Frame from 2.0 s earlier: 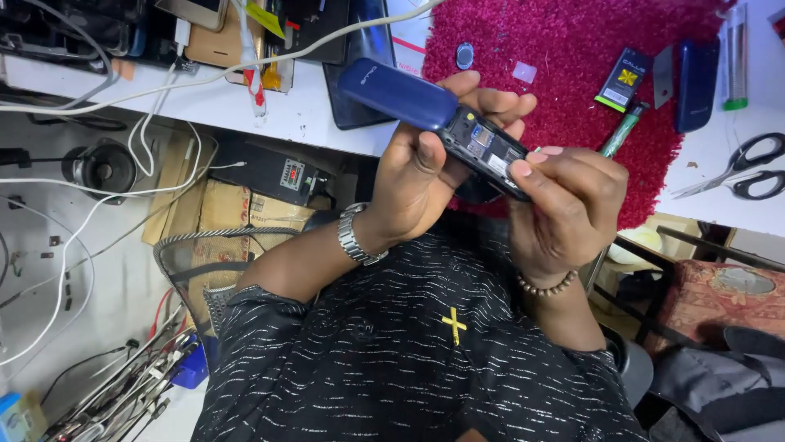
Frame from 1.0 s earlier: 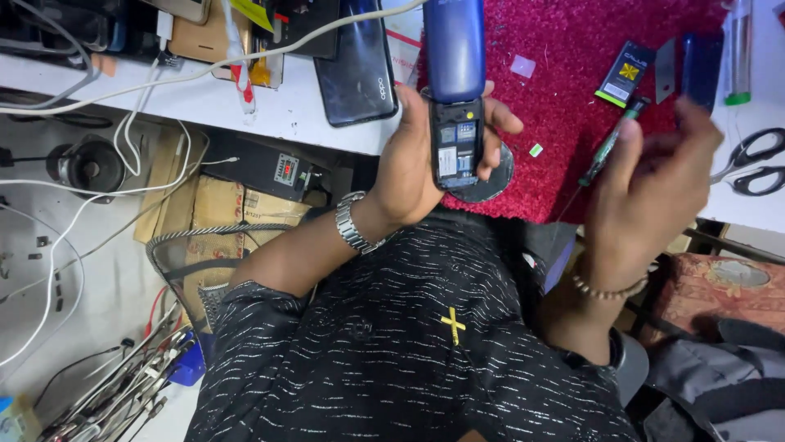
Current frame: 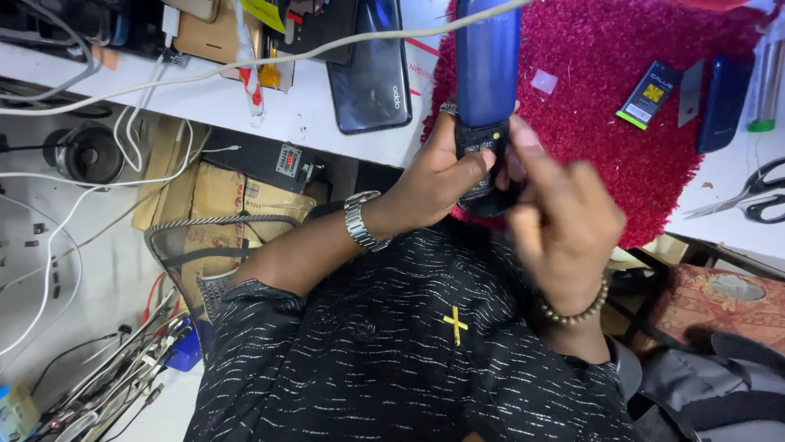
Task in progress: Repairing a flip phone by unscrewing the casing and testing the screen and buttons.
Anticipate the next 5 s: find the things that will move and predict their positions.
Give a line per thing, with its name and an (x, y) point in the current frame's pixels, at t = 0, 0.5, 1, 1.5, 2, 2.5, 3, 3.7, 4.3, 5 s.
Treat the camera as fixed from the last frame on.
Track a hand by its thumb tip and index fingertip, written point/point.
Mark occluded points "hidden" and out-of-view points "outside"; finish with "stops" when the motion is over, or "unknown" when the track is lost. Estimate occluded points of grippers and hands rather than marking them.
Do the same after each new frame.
blue flip phone: (483, 119) (476, 111) (466, 101) (483, 107) (487, 105) (484, 104) (490, 101) (489, 99) (484, 105) (478, 117)
green-handled screwdriver: (704, 203) (730, 208) (734, 93) (617, 11) (605, 18) (620, 26) (671, 79) (644, 82) (575, 202) (585, 175)
left hand: (494, 155)/(491, 131) (500, 141)/(511, 106) (469, 127)/(504, 91) (462, 104)/(517, 107) (467, 102)/(523, 124) (461, 99)/(518, 105) (468, 98)/(527, 125) (470, 98)/(524, 125) (463, 102)/(513, 125) (462, 121)/(528, 139)
right hand: (533, 194)/(525, 134) (766, 233)/outside outside/(760, 86) outside (635, 2)/outside (666, 21)/(750, 8) (645, 88)/outside (625, 85)/outside (571, 130)/(644, 176) (574, 127)/(647, 114)

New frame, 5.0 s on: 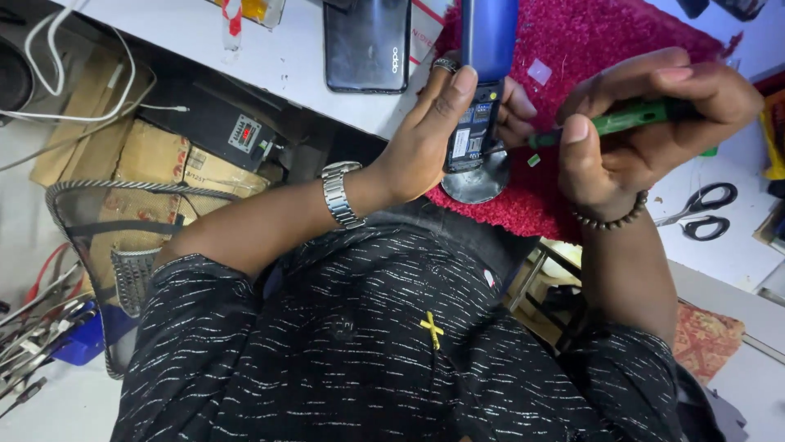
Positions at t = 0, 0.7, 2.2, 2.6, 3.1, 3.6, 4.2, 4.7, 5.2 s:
green-handled screwdriver: (619, 122) (607, 136) (683, 130) (686, 130) (682, 134) (654, 131) (610, 130) (577, 125) (580, 116)
left hand: (473, 72)/(526, 114) (475, 80)/(527, 116) (509, 129)/(498, 97) (508, 127)/(500, 102) (506, 125)/(499, 97) (510, 133)/(501, 92) (506, 121)/(509, 97) (503, 116)/(508, 92) (496, 105)/(485, 79)
right hand: (580, 101)/(661, 86) (573, 116)/(649, 85) (655, 119)/(759, 109) (658, 115)/(760, 111) (651, 119)/(756, 119) (635, 113)/(743, 128) (590, 117)/(677, 140) (576, 127)/(610, 119) (541, 92)/(596, 92)

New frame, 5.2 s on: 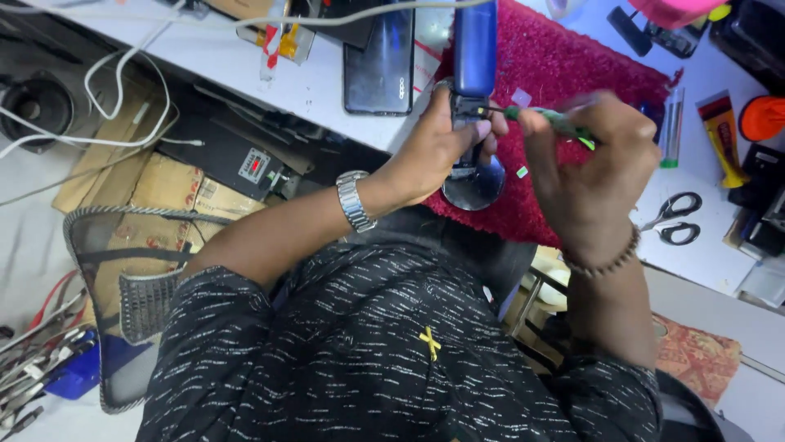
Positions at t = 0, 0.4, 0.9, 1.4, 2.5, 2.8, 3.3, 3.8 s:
green-handled screwdriver: (558, 123) (543, 124) (541, 121) (547, 127) (605, 101) (607, 101) (612, 100) (583, 90)
right hand: (526, 106)/(569, 103) (508, 120)/(541, 124) (524, 116)/(598, 74) (503, 119)/(555, 126) (587, 88)/(666, 86) (587, 86)/(665, 84) (596, 86)/(673, 88) (557, 88)/(663, 63)

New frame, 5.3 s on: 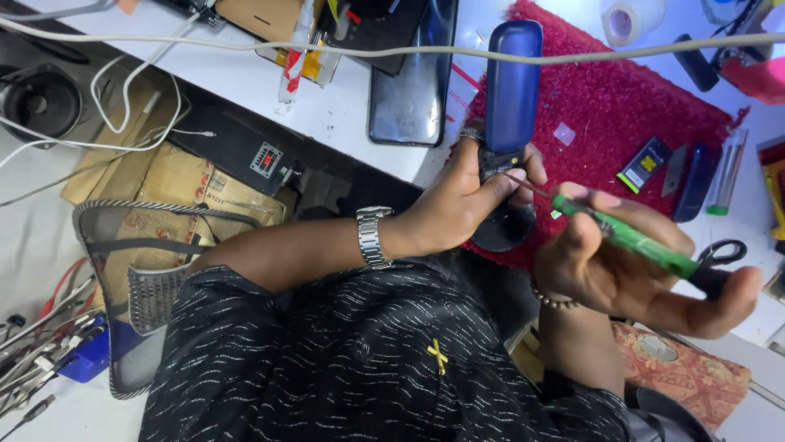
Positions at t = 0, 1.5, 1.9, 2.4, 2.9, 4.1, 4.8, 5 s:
blue flip phone: (507, 141) (503, 129) (502, 130) (499, 128) (496, 134) (487, 96) (495, 86) (501, 84)
green-handled screwdriver: (623, 235) (555, 173) (568, 189) (559, 178) (570, 191) hidden (679, 245) (637, 240)
left hand: (523, 174)/(531, 162) (517, 167)/(514, 145) (508, 164)/(524, 141) (510, 165)/(505, 145) (510, 169)/(497, 154) (466, 87)/(518, 87) (478, 91)/(518, 88) (486, 88)/(522, 101)
right hand: (589, 217)/(739, 288) (557, 178)/(583, 169) (506, 202)/(681, 215) (513, 191)/(571, 161) (513, 181)/(597, 186) (457, 232)/(498, 192) (667, 241)/(768, 289) (598, 225)/(717, 291)

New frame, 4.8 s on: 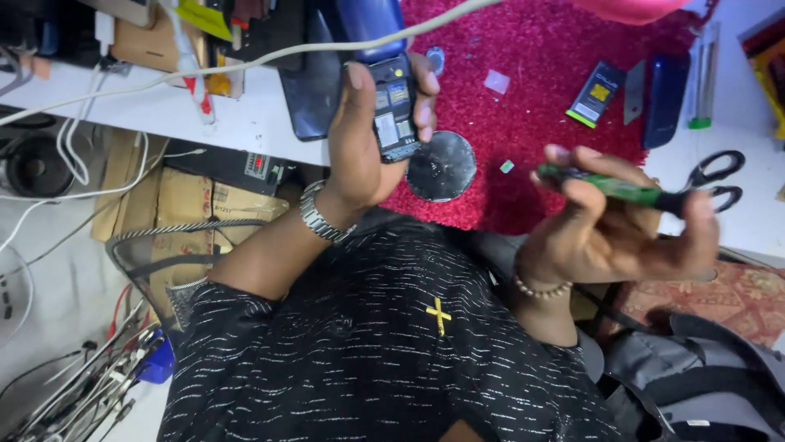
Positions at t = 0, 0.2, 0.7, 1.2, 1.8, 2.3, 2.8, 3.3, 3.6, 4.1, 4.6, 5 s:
blue flip phone: (383, 59) (382, 57) (382, 53) (383, 49) (383, 49) (381, 52) (376, 54) (357, 56) stops
green-handled screwdriver: (607, 187) (557, 191) (546, 180) (595, 141) (585, 130) (594, 143) (550, 180) (501, 181) (500, 174) (506, 173) (500, 172) (503, 164)
left hand: (359, 72)/(414, 52) (361, 68)/(417, 66) (363, 60)/(426, 75) (367, 62)/(422, 74) (367, 60)/(426, 75) (364, 62)/(423, 77) (356, 64)/(419, 66) (330, 63)/(408, 86) (330, 65)/(406, 83) stops
right hand: (602, 182)/(692, 222) (529, 179)/(624, 237) (529, 173)/(607, 212) (576, 127)/(675, 165) (568, 117)/(661, 143) (579, 130)/(677, 166) (530, 172)/(643, 192) (478, 176)/(586, 189) (479, 170)/(582, 181) (483, 166)/(589, 179) (480, 167)/(580, 176) (484, 158)/(589, 163)

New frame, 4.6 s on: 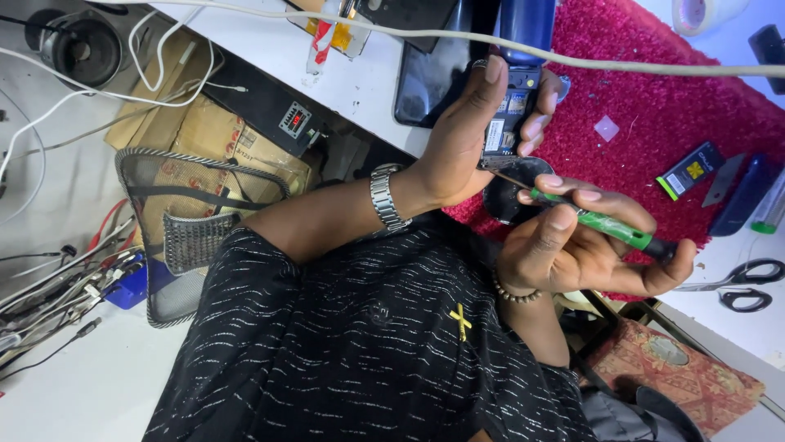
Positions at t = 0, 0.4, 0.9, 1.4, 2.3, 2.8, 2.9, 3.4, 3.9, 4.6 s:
green-handled screwdriver: (595, 220) (597, 212) (598, 210) (553, 241) (517, 208) (525, 192) (531, 196) (519, 211) (612, 251) (606, 232)
left hand: (498, 63)/(552, 109) (500, 61)/(549, 104) (499, 64)/(552, 107) (502, 66)/(552, 99) (487, 69)/(550, 80) (491, 74)/(543, 112) (489, 71)/(540, 108) (491, 71)/(547, 73) (503, 74)/(548, 91) (501, 70)/(549, 82)
right hand: (573, 208)/(683, 251) (577, 200)/(691, 241) (580, 198)/(692, 234) (567, 262)/(619, 272) (537, 190)/(613, 283) (504, 201)/(512, 197) (488, 204)/(539, 201) (507, 209)/(536, 231) (599, 233)/(697, 328) (583, 212)/(678, 284)

